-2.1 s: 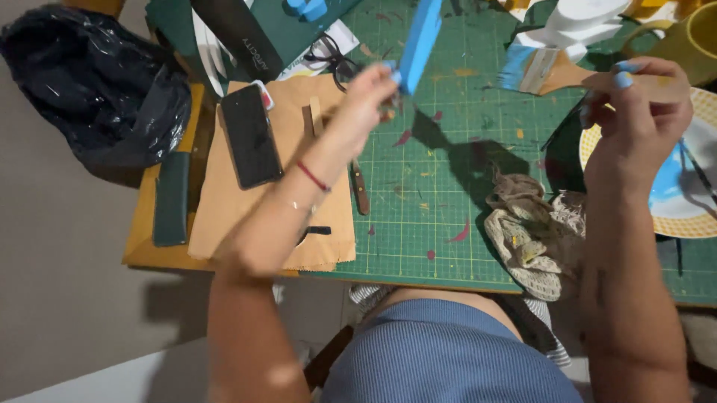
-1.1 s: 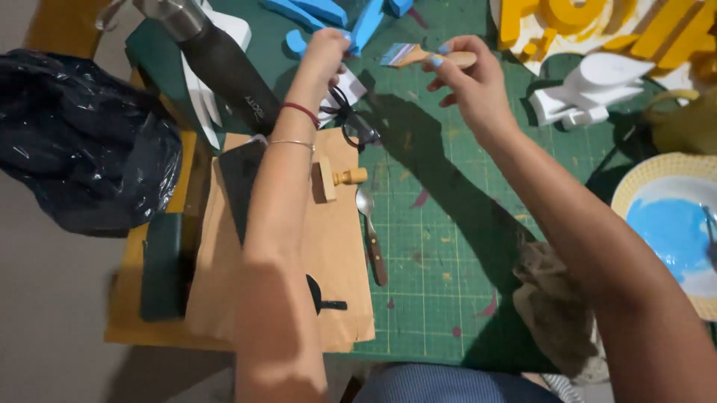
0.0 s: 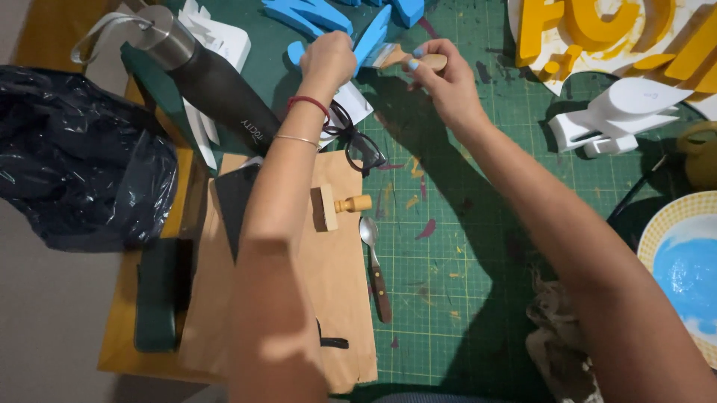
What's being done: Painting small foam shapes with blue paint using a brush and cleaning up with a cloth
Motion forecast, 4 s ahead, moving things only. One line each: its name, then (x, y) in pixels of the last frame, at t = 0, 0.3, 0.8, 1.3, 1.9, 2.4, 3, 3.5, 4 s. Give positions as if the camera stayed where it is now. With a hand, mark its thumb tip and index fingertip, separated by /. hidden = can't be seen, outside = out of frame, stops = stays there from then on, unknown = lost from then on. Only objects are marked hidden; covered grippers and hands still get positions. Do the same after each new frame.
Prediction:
wide wooden paintbrush: (406, 58) (406, 60) (430, 42) hidden hidden hidden outside outside hidden
left hand: (339, 58)/(345, 63) (335, 54)/(340, 62) (348, 48)/(350, 43) (402, 55)/(408, 35) (402, 51)/(402, 30) (406, 54)/(406, 40) (419, 93)/(417, 81) unknown
right hand: (412, 64)/(416, 57) (409, 68)/(414, 60) (441, 35)/(442, 36) outside outside outside outside outside/(436, 10) outside

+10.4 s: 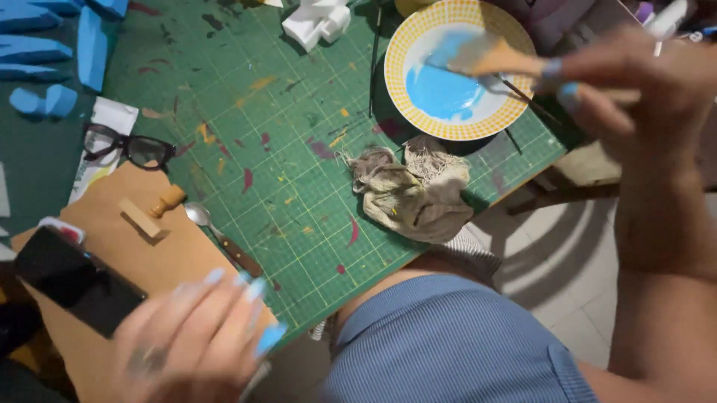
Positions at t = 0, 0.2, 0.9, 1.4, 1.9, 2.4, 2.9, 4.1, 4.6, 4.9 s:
wide wooden paintbrush: (504, 59) (529, 112) (538, 65) hidden hidden hidden hidden hidden hidden hidden
stained beige cloth: (412, 193) (412, 193) (412, 193) (412, 193) (412, 193) (429, 203) (445, 205) (423, 212) (431, 209) (384, 217)
left hand: (270, 337)/(255, 295) (356, 246)/(350, 214) (409, 111)/(397, 33) (389, 136)/(374, 62) (388, 171)/(372, 105) (400, 224)/(375, 169) (390, 216)/(382, 191) (367, 259)/(339, 203) (384, 259)/(354, 212) (381, 252)/(346, 215)
right hand: (559, 82)/(554, 72) (560, 130)/(551, 125) (576, 89)/(583, 74) unknown

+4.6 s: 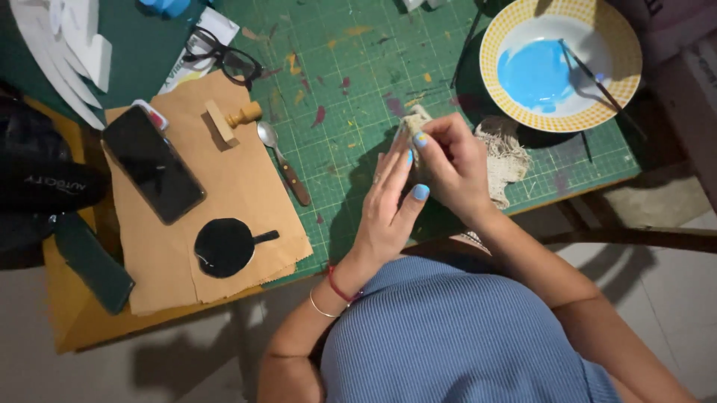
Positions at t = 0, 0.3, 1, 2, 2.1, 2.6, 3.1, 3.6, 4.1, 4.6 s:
stained beige cloth: (482, 159) (432, 158) (424, 168) (440, 171) (437, 169) (441, 161) (438, 156) (451, 157) (453, 175) (453, 183)
left hand: (428, 186)/(412, 136) (425, 180)/(405, 134) (408, 169)/(398, 160) (442, 208)/(444, 163) (445, 212)/(453, 172) (448, 194)/(426, 137) (460, 209)/(428, 143) (461, 183)/(443, 131) (435, 174)/(430, 132) (428, 159)/(414, 148)
right hand: (420, 137)/(419, 129) (421, 132)/(416, 135) (420, 163)/(402, 143) (453, 141)/(435, 139) (456, 137)/(438, 136) (423, 162)/(424, 150) (445, 136)/(442, 133) (450, 125)/(448, 122) (444, 140)/(439, 129) (450, 148)/(440, 133)

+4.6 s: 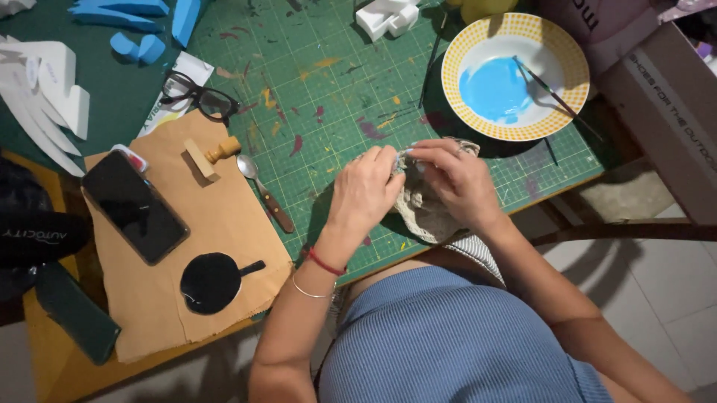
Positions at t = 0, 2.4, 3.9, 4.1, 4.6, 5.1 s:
stained beige cloth: (428, 199) (441, 185) (438, 185) (439, 186) (425, 186) (436, 158)
small yellow bottle: hidden hidden hidden (378, 56) (394, 73) (394, 73)
left hand: (404, 178)/(389, 169) (399, 182)/(402, 173) (402, 185)/(405, 164) (397, 188)/(400, 172) (384, 168)/(378, 146) (395, 153)/(399, 133)
right hand: (421, 166)/(410, 153) (417, 32)/(417, 4) unknown

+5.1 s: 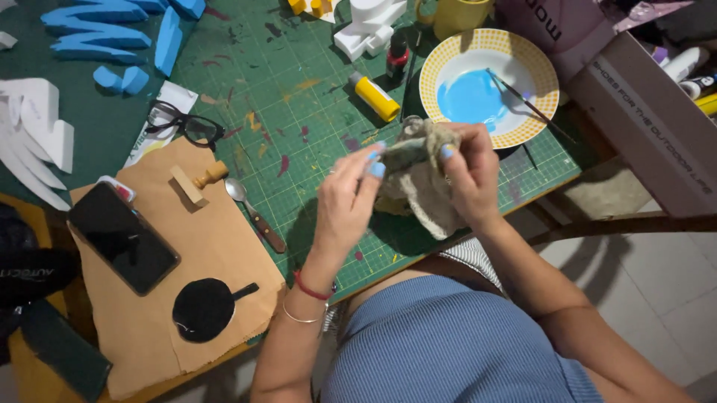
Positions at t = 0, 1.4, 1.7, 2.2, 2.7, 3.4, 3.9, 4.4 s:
stained beige cloth: (423, 177) (407, 186) (408, 191) (397, 213) (399, 210) (396, 201) (396, 221) (396, 213)
left hand: (384, 174)/(386, 155) (377, 232)/(363, 162) (364, 230)/(355, 159) (381, 220)/(373, 161) (394, 221)/(379, 165) (414, 240)/(385, 166) (383, 237)/(384, 169) (366, 228)/(388, 177)
right hand: (443, 151)/(447, 145) (407, 148)/(406, 141) (419, 155)/(412, 136) (390, 168)/(383, 147) (372, 191)/(370, 182) (383, 170)/(383, 169) (381, 178)/(379, 171) (398, 169)/(395, 155)

